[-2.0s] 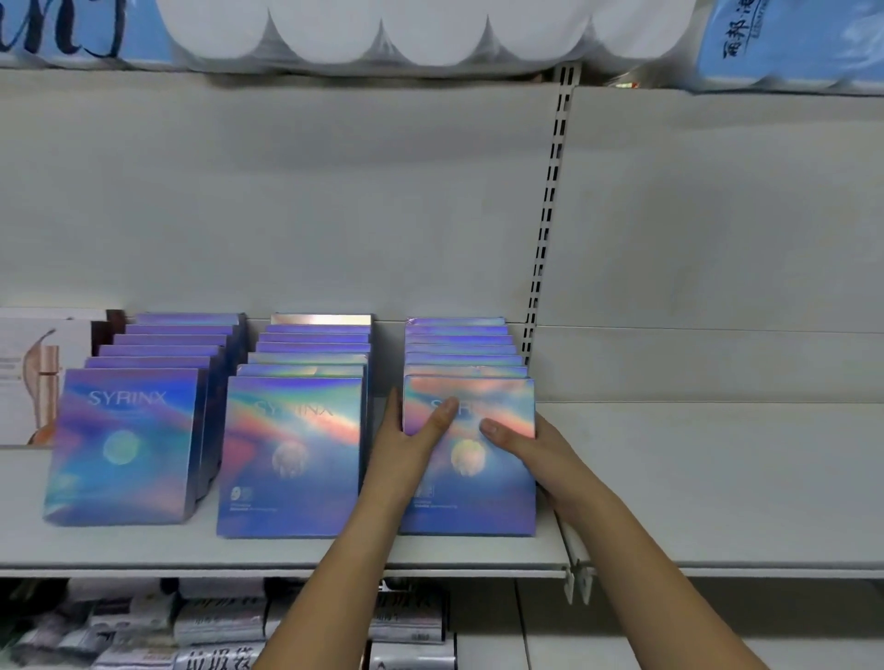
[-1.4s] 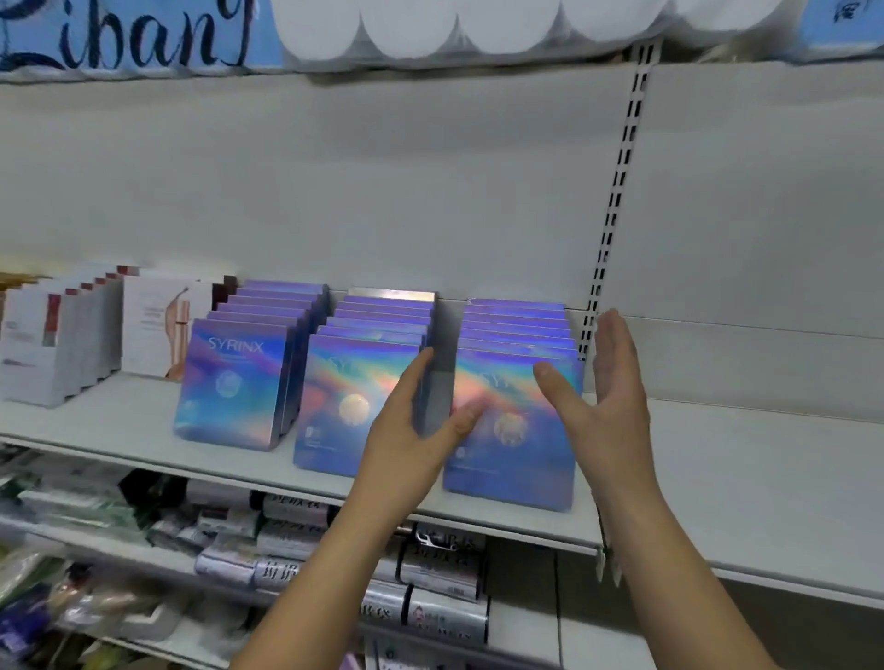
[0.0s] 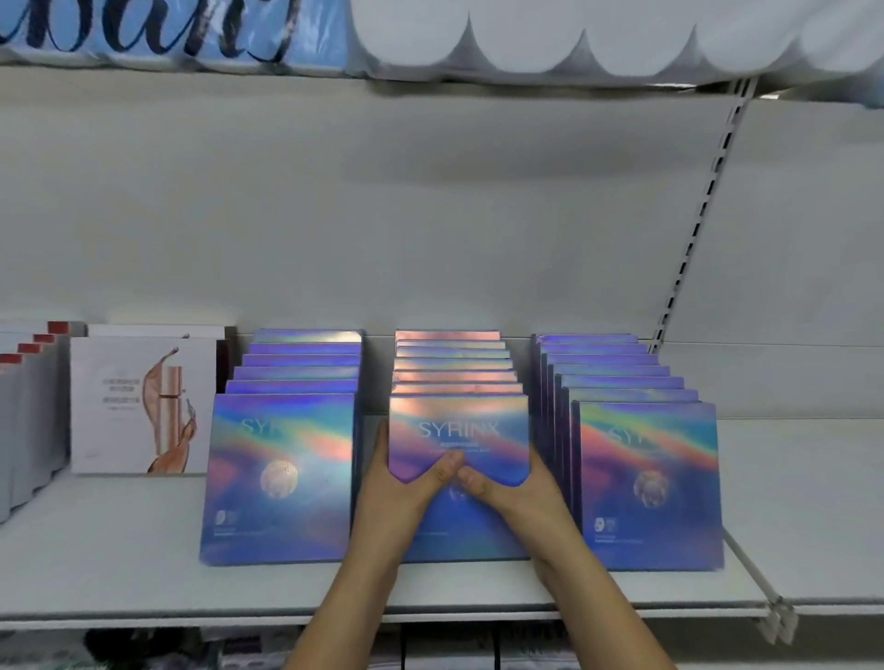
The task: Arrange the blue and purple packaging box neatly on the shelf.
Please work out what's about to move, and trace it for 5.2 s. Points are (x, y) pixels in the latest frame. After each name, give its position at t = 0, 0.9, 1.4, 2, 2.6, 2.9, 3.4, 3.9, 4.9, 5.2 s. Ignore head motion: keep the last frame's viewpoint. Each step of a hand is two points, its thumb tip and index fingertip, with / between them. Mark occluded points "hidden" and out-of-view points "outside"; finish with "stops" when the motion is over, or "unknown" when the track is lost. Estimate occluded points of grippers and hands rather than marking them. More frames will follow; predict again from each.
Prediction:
row of blue-purple SYRINX boxes: (282, 463) (282, 463) (293, 465) (303, 451) (309, 451) (299, 449) (312, 446) stops
white boxes with serum bottle picture: (144, 403) (144, 403) (144, 403) (144, 403) (144, 403) (144, 403) (144, 403) (158, 399) (185, 400) (146, 396)
left hand: (453, 458)/(430, 425) (306, 474)/(228, 410) (260, 465)/(249, 426) (272, 438)/(271, 415) (262, 435)/(270, 414) (249, 454)/(221, 403) (59, 432)/(40, 396) (123, 410)/(84, 390) (105, 435)/(106, 397) (76, 446)/(25, 382)
right hand: (459, 476)/(478, 433) (393, 475)/(465, 373) (283, 484)/(346, 430) (295, 465)/(320, 422) (281, 442)/(315, 417) (271, 437)/(363, 376) (94, 447)/(162, 391) (161, 424)/(200, 397) (199, 407)/(229, 385) (139, 401)/(190, 355)

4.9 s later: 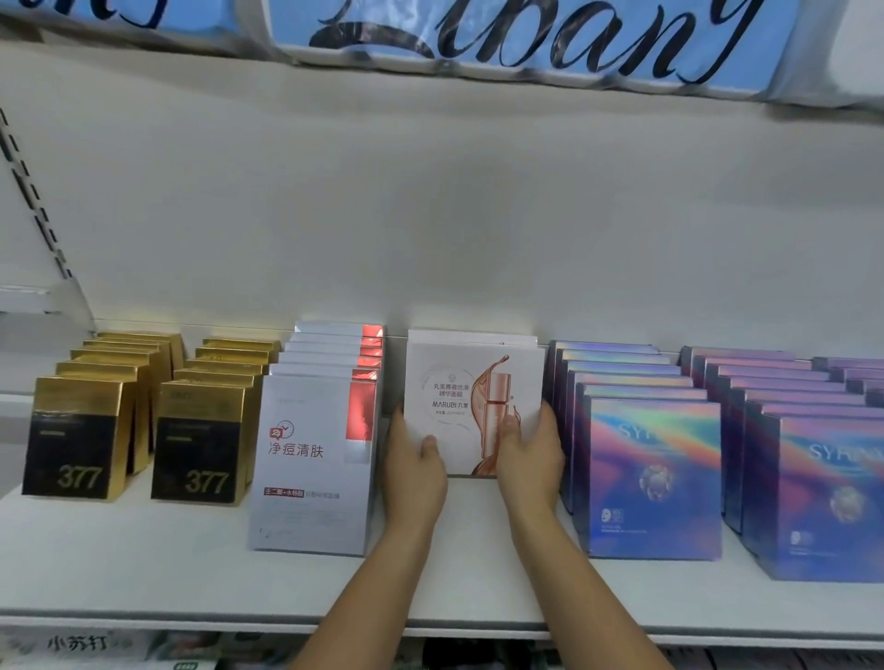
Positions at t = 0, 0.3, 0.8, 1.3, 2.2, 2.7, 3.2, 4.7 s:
row of gold and black 377 boxes: (202, 434) (202, 434) (202, 434) (202, 434) (202, 434) (202, 434) (205, 431) (132, 422)
left hand: (426, 442)/(412, 403) (439, 453)/(400, 389) (243, 480)/(221, 439) (291, 433)/(292, 410) (300, 430)/(295, 403) (115, 422)/(98, 380) (182, 435)/(184, 400) outside
right hand: (514, 418)/(531, 395) (494, 412)/(549, 368) (336, 504)/(392, 435) (331, 444)/(353, 418) (345, 427)/(347, 418) (142, 433)/(182, 377) (209, 440)/(252, 406) (138, 444)/(134, 412)

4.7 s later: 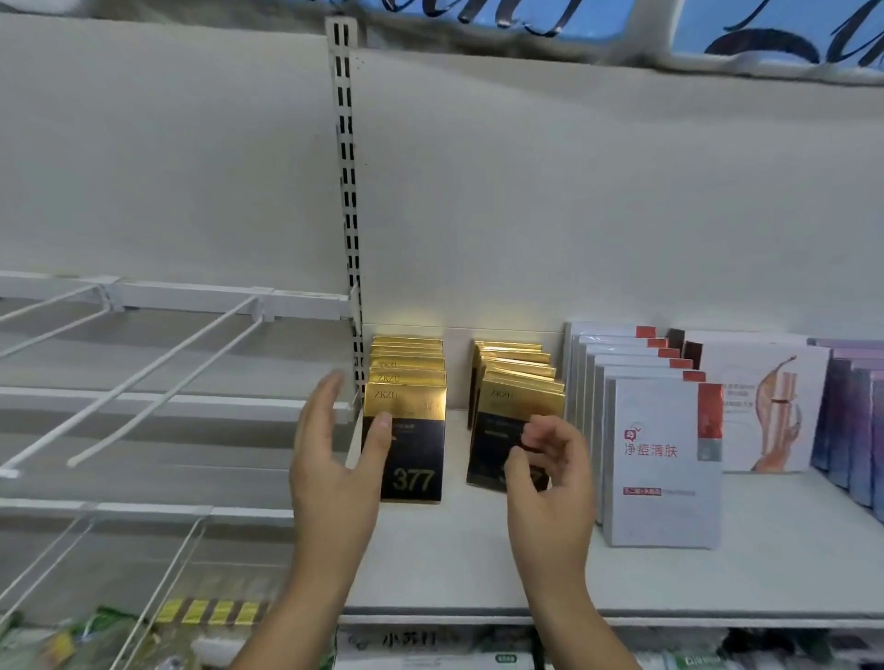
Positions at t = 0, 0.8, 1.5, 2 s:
left hand: (387, 414)/(338, 364) (511, 432)/(490, 399) (391, 434)/(308, 389) (407, 441)/(388, 398)
right hand: (512, 449)/(531, 419) (542, 432)/(540, 396) (403, 463)/(458, 395) (416, 455)/(428, 401)

